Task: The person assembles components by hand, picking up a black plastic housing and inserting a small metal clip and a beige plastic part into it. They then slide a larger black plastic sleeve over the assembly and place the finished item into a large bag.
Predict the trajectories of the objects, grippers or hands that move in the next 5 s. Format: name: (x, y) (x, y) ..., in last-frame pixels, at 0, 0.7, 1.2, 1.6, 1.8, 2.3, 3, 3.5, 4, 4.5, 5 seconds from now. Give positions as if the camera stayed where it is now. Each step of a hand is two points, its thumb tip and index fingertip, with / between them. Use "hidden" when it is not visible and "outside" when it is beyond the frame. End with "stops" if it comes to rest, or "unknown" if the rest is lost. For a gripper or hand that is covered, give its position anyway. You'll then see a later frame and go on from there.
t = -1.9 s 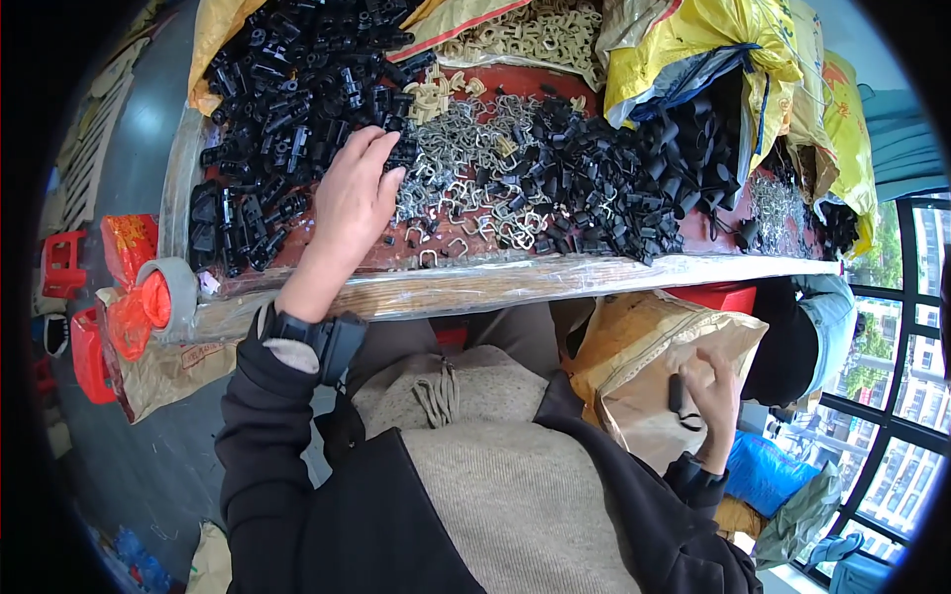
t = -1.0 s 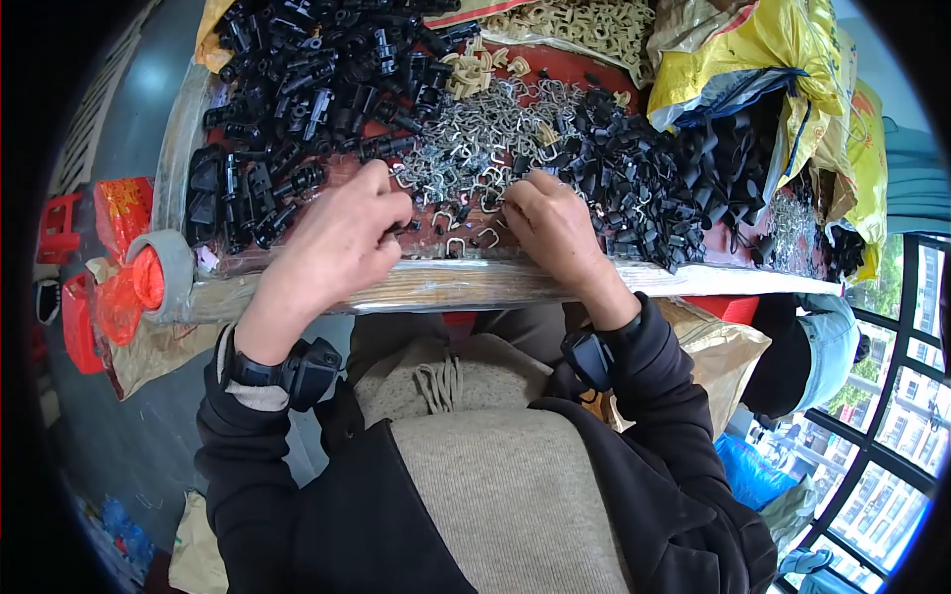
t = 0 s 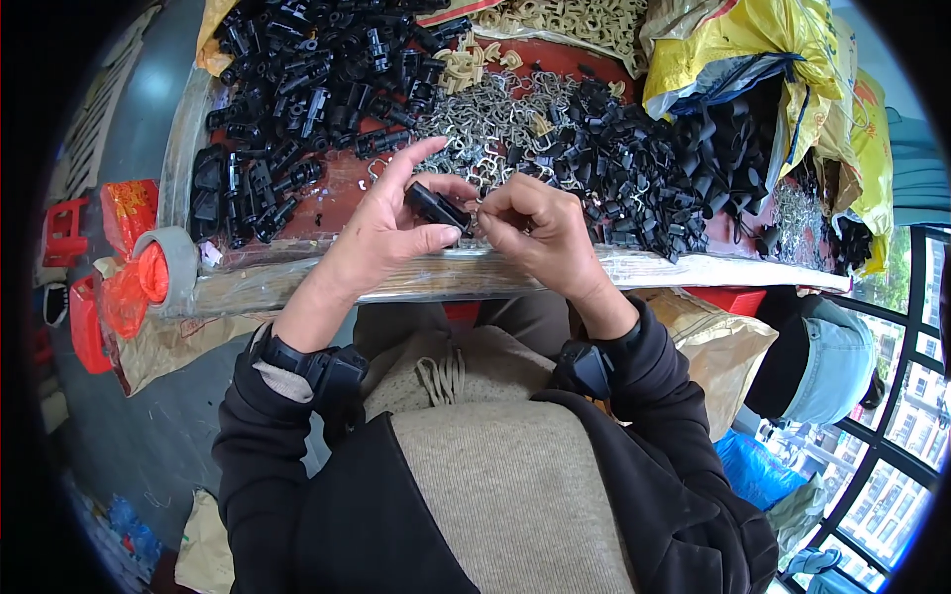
black plastic housing: (438, 208) (456, 213) (474, 219) (477, 241) (480, 253) (479, 219) (476, 213) (473, 206) (472, 202) (481, 179) (489, 189)
U-shaped metal clip: hidden hidden hidden hidden hidden hidden hidden hidden (555, 132) (516, 164) (510, 195)
left hand: (457, 228)/(448, 149) (462, 219)/(468, 174) (451, 218)/(477, 209) (462, 232)/(484, 231) (474, 244)/(492, 242) (461, 223)/(480, 219) (458, 220)/(471, 215) (458, 214)/(469, 209) (455, 210)/(469, 207) (464, 188)/(484, 182) (463, 195)/(492, 191)
right hand: (487, 218)/(490, 213) (498, 223)/(504, 215) (492, 236)/(490, 226) (492, 254)/(493, 242) (496, 259)/(498, 253) (602, 182)/(610, 173) (548, 107)/(551, 96) (543, 106)/(545, 98) (557, 119)/(557, 123) (522, 159)/(524, 166) (519, 203)/(512, 208)

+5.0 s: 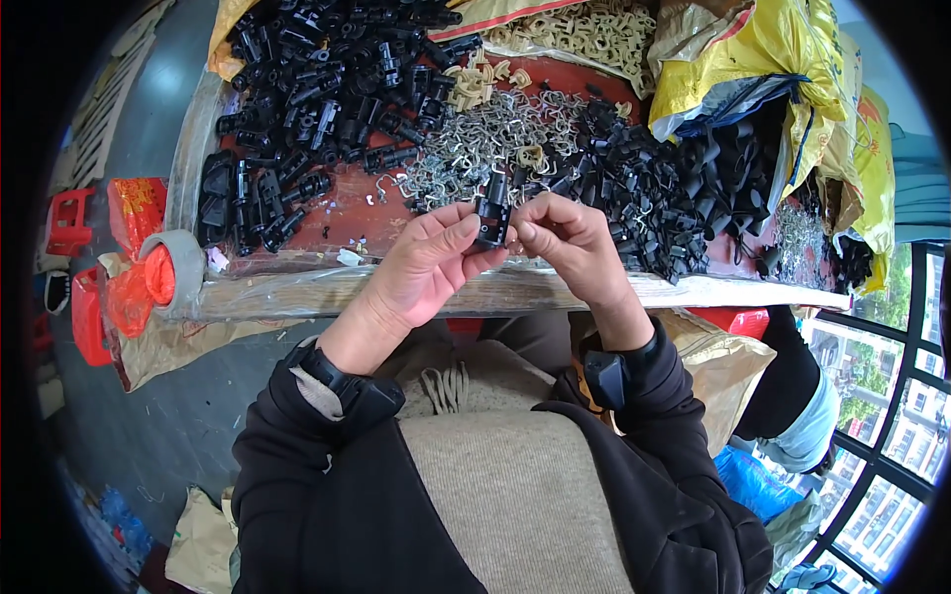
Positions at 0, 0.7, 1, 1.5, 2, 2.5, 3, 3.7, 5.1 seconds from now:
black plastic housing: (493, 211) (498, 230) (504, 239) (509, 247) (517, 260) (481, 222) (501, 202) (495, 214) (496, 248)
U-shaped metal clip: (514, 217) (517, 243) (509, 250) (509, 264) (520, 274) hidden hidden hidden hidden
beige plastic part: (530, 154) (530, 154) (530, 154) (530, 154) (530, 154) (535, 149) (531, 220) (521, 260) (495, 262)
left hand: (468, 216)/(497, 212) (476, 235)/(497, 229) (480, 247)/(499, 237) (484, 253)/(504, 246) (500, 269)/(514, 264) (462, 235)/(478, 230) (484, 217)/(502, 204) (475, 225)/(493, 220) (483, 259)/(494, 256)
right hand: (523, 225)/(516, 229) (528, 240)/(535, 246) (524, 248)/(529, 252) (525, 260)/(535, 259) (526, 280)/(537, 278) (547, 160)/(552, 157) (541, 207)/(531, 218) (529, 259)/(526, 250) (525, 229)/(532, 219)

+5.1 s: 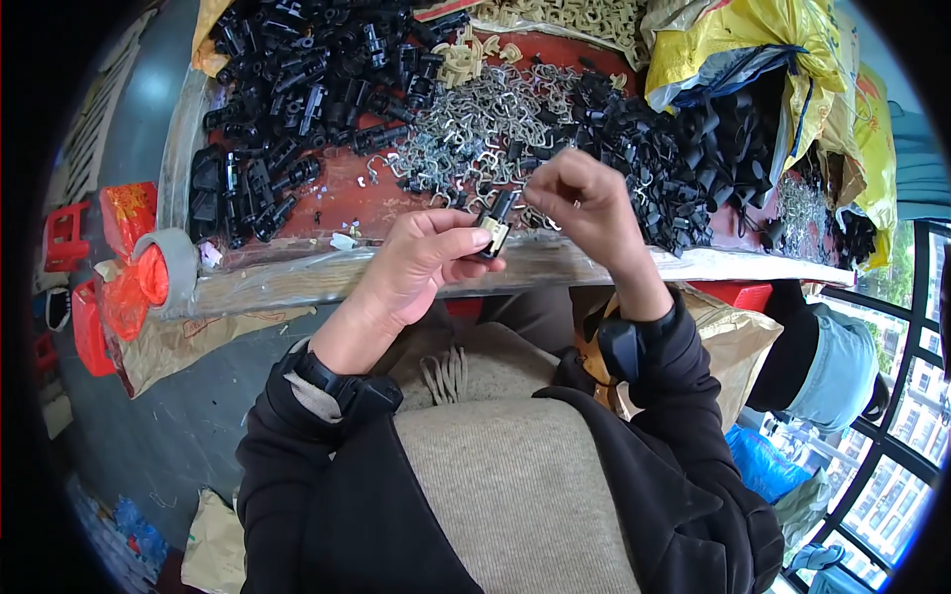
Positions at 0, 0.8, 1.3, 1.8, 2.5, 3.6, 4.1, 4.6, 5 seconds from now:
black plastic housing: (495, 224) (505, 198) (511, 231) (521, 215) (485, 214) (521, 221) (510, 219) hidden hidden
beige plastic part: (493, 235) (511, 215) (525, 220) (536, 224) (494, 226) hidden hidden hidden hidden
large black plastic sleeve: hidden hidden hidden hidden (724, 172) (581, 224) (556, 232) (556, 246) (570, 274)
left hand: (482, 236)/(493, 232) (489, 212)/(502, 204) (489, 228)/(505, 233) (506, 213)/(515, 217) (467, 216)/(478, 205) (521, 215)/(529, 198) (525, 221)/(526, 196) (529, 256)/(521, 178) (533, 269)/(515, 181)
right hand: (525, 204)/(531, 193) (537, 191)/(527, 178) (517, 246)/(535, 215) (720, 181)/(737, 184) (717, 168)/(731, 158) (568, 259)/(588, 213) (533, 252)/(563, 215) (574, 301)/(534, 203) (585, 344)/(536, 215)

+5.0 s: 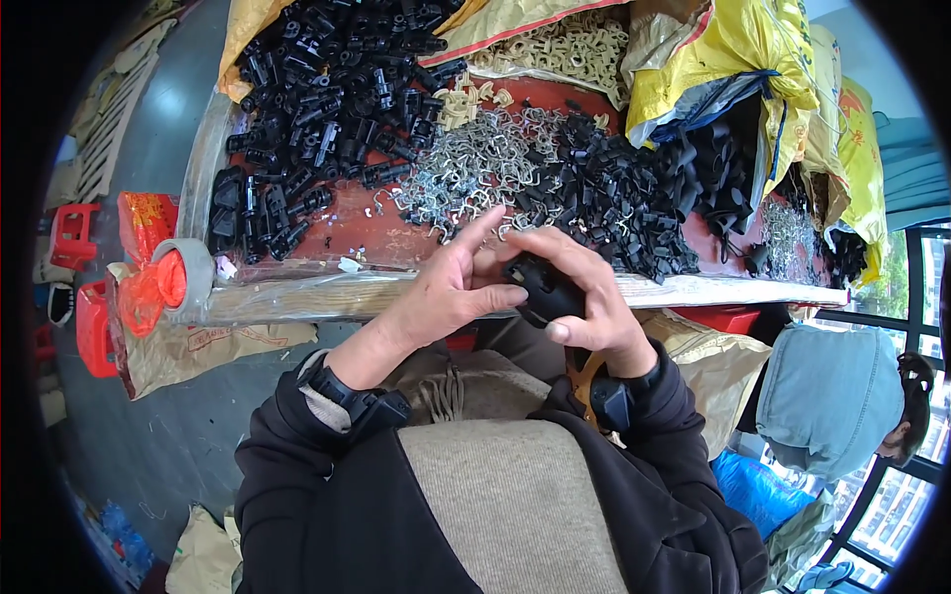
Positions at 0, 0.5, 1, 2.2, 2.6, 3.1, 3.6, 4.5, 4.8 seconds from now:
large black plastic sleeve: (547, 291) (722, 395) hidden hidden hidden hidden hidden hidden hidden
black plastic housing: (380, 174) (380, 174) (378, 171) (481, 265) (479, 255) (485, 259) (485, 258) (501, 271) (499, 266)
left hand: (514, 288)/(501, 212) (384, 183)/(374, 146) (389, 193)/(386, 162) (464, 263)/(484, 259) (463, 250)/(485, 252) (465, 247)/(489, 252) (460, 247)/(488, 255) (491, 276)/(506, 272) (487, 275)/(503, 271)
right hand: (558, 349)/(516, 239) (731, 375)/(736, 367) (573, 244)/(569, 234) (498, 269)/(492, 273) (500, 265)/(496, 267) (498, 261)/(491, 266) (502, 266)/(501, 272) (509, 290)/(509, 283) (503, 286)/(506, 281)

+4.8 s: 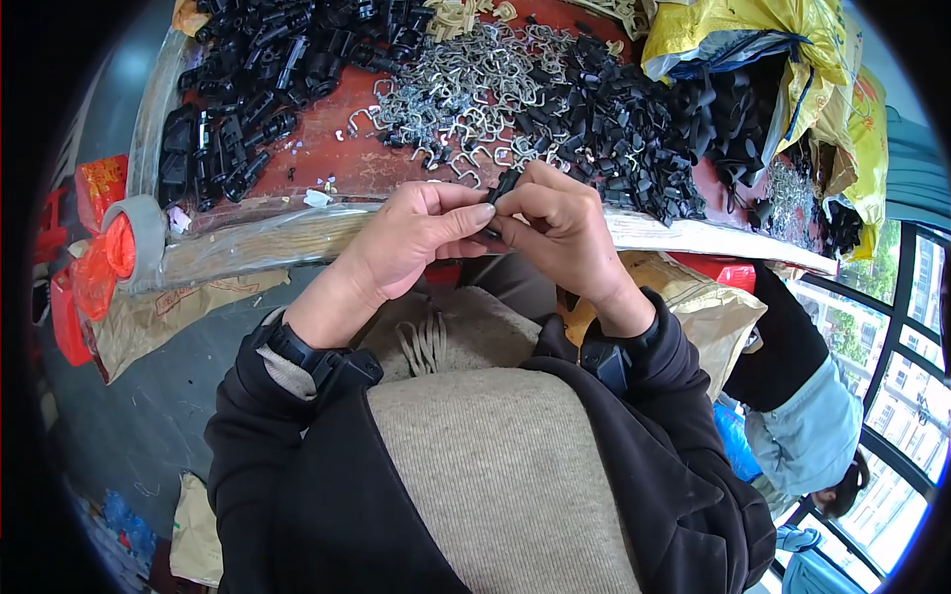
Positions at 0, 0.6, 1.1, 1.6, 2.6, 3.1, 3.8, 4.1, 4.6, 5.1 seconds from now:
black plastic housing: (499, 198) (497, 191) (499, 190) (471, 199) (456, 182) (475, 161) (485, 147) (489, 149) (488, 157) (495, 172)
U-shaped metal clip: hidden hidden hidden hidden hidden hidden (522, 148) (513, 155) (509, 169) (499, 186)
left hand: (484, 207)/(501, 203) (482, 198)/(499, 203) (469, 191)/(489, 194) (430, 187)/(447, 178) (422, 173)/(439, 160) (452, 163)/(473, 161) (455, 155)/(479, 148) (459, 155)/(483, 145) (462, 165)/(486, 158) (469, 178)/(487, 169)
right hand: (502, 221)/(506, 215) (497, 211)/(503, 204) (506, 236)/(506, 208) (490, 253)/(499, 224) (476, 237)/(487, 204) (554, 91)/(555, 74) (539, 135)/(530, 151) (523, 148)/(515, 162) (522, 165)/(521, 175) (513, 177)/(523, 182)

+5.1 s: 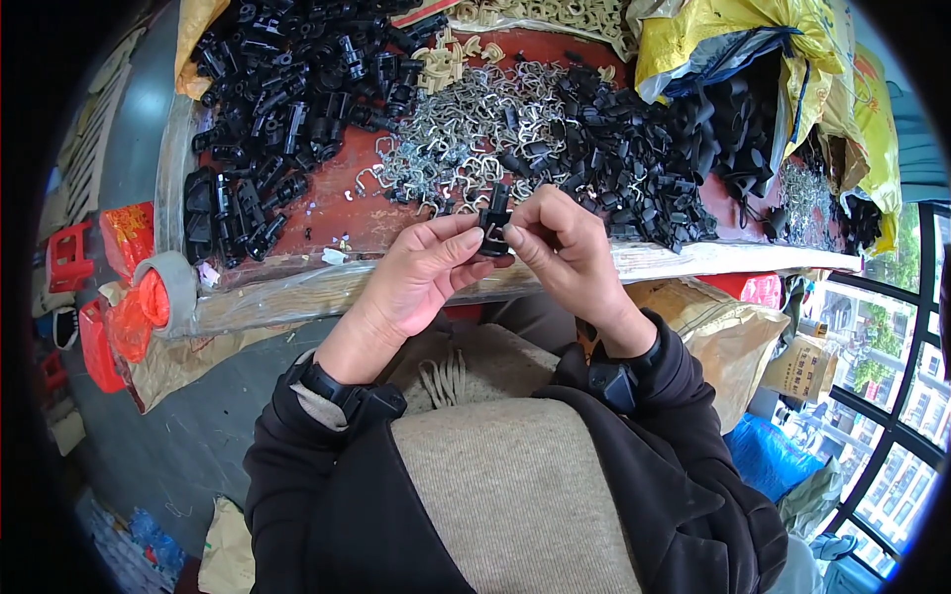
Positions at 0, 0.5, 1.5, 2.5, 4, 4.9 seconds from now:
black plastic housing: (495, 223) (496, 229) (501, 234) (453, 218) (464, 194) (489, 207)
beige plastic part: hidden hidden hidden hidden (519, 163) (505, 217)
left hand: (469, 232)/(488, 219) (473, 235)/(490, 230) (477, 246)/(490, 237) (436, 235)/(454, 224) (452, 210)/(466, 200) (464, 224)/(480, 214)
right hand: (509, 228)/(520, 231) (514, 234)/(518, 240) (517, 254)/(530, 254) (445, 83)/(445, 68) (529, 180)/(539, 172) (517, 207)/(516, 212)

